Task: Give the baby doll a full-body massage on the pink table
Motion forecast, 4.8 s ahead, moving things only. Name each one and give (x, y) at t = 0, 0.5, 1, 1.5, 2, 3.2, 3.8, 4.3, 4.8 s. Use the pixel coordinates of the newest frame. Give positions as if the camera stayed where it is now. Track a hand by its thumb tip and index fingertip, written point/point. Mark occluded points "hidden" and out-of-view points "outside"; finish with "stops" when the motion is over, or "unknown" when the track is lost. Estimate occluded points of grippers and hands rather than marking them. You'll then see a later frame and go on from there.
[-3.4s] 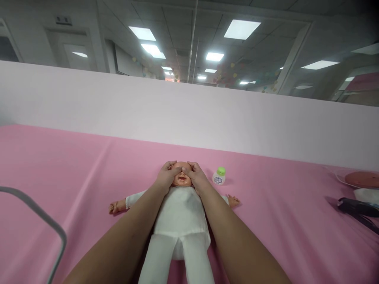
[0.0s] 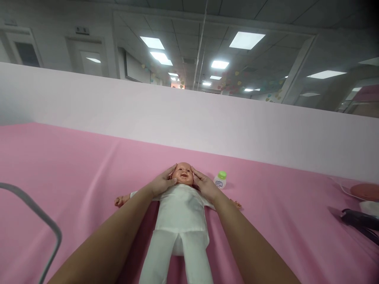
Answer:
left hand: (180, 179)/(177, 164) (184, 186)/(177, 165) (179, 179)/(178, 166) (182, 183)/(177, 166) (183, 182)/(178, 167) (184, 180)/(176, 166) (179, 173)/(177, 165) (186, 179)/(178, 166) (178, 172)/(178, 166)
right hand: (192, 177)/(191, 167) (184, 185)/(191, 168) (190, 180)/(193, 168) (184, 183)/(191, 167) (188, 182)/(193, 167) (187, 183)/(191, 169) (191, 176)/(190, 169) (185, 183)/(189, 174) (192, 178)/(191, 172)

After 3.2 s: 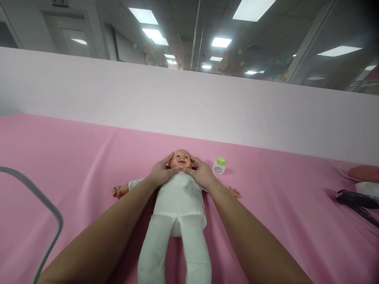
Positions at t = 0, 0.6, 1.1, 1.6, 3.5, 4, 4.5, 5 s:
left hand: (180, 167)/(173, 153) (176, 160)/(174, 153) (183, 166)/(175, 154) (174, 159)/(175, 153) (182, 166)/(173, 153) (176, 162)/(173, 154) (174, 159)/(173, 154) (172, 159)/(173, 155)
right hand: (184, 170)/(189, 156) (188, 163)/(187, 156) (183, 170)/(186, 161) (189, 165)/(188, 159) (182, 166)/(188, 154) (187, 166)/(188, 155) (193, 160)/(188, 166) (193, 160)/(188, 161)

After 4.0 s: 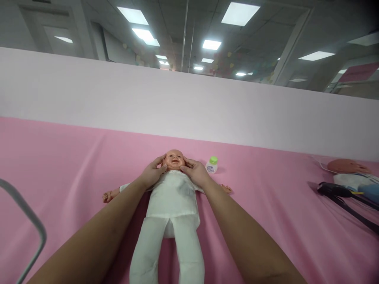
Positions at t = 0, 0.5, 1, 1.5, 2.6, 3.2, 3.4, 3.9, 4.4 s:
baby doll in white outfit: (172, 198) (172, 198) (172, 199) (170, 212) stops
right hand: (180, 167)/(181, 156) (185, 160)/(181, 167) (185, 161)/(181, 162) (190, 167)/(187, 162) (215, 173)/(210, 154) (183, 200)/(179, 163) (137, 254)/(143, 187) outside/(129, 214) (128, 251)/(150, 191)

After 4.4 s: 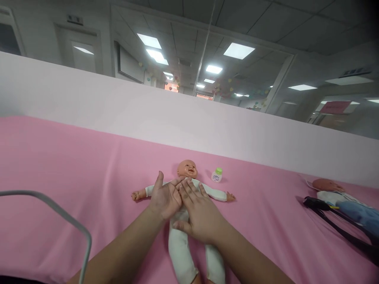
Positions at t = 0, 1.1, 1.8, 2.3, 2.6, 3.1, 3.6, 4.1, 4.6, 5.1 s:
left hand: (163, 172)/(186, 175) (158, 171)/(177, 173) (151, 170)/(175, 172) (159, 170)/(181, 175) (156, 169)/(177, 172) (164, 172)/(183, 177) (170, 173)/(187, 178) (195, 193)/(196, 201) (185, 203)/(186, 206) (186, 202)/(185, 206)
right hand: (170, 225)/(178, 187) (153, 264)/(164, 205) (151, 250)/(163, 203) (160, 216)/(171, 186) (148, 247)/(162, 198) (164, 216)/(173, 187) (161, 232)/(168, 194) (199, 207)/(197, 191) (197, 225)/(189, 201) (196, 196)/(199, 184)

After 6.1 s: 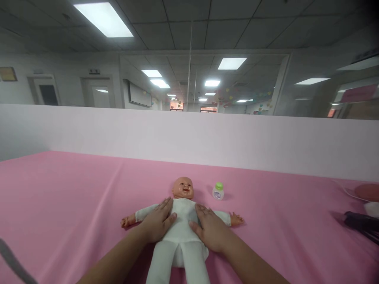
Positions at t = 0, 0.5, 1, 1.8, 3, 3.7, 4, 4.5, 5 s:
left hand: (177, 214)/(173, 200) (175, 213)/(173, 201) (176, 215)/(175, 202) (176, 227)/(174, 208) (174, 214)/(174, 200) (174, 217)/(173, 202) (175, 216)/(174, 202) outside/(198, 233) (185, 218)/(185, 201)
right hand: (191, 223)/(197, 206) outside/(174, 237) (175, 245)/(178, 212) (192, 224)/(197, 206) (195, 256)/(194, 216) (183, 221)/(187, 202) (191, 218)/(192, 204) (194, 219)/(196, 203) (194, 220)/(195, 204)

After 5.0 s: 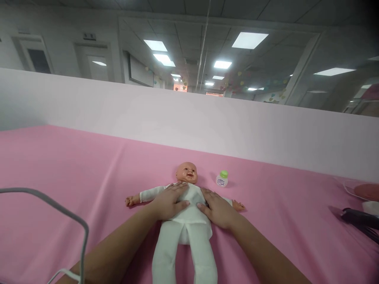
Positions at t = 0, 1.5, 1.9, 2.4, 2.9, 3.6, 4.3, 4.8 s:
left hand: (190, 203)/(188, 186) (179, 198)/(178, 185) (167, 200)/(169, 183) (146, 191)/(141, 183) (146, 180)/(144, 178) (145, 179)/(145, 178) (146, 179)/(145, 178) (145, 183)/(144, 177)
right hand: (198, 205)/(198, 190) (197, 202)/(200, 189) (205, 203)/(209, 192) (239, 213)/(234, 207) (237, 203)/(235, 198) (234, 191)/(232, 196) (234, 191)/(232, 194) (234, 196)/(231, 193)

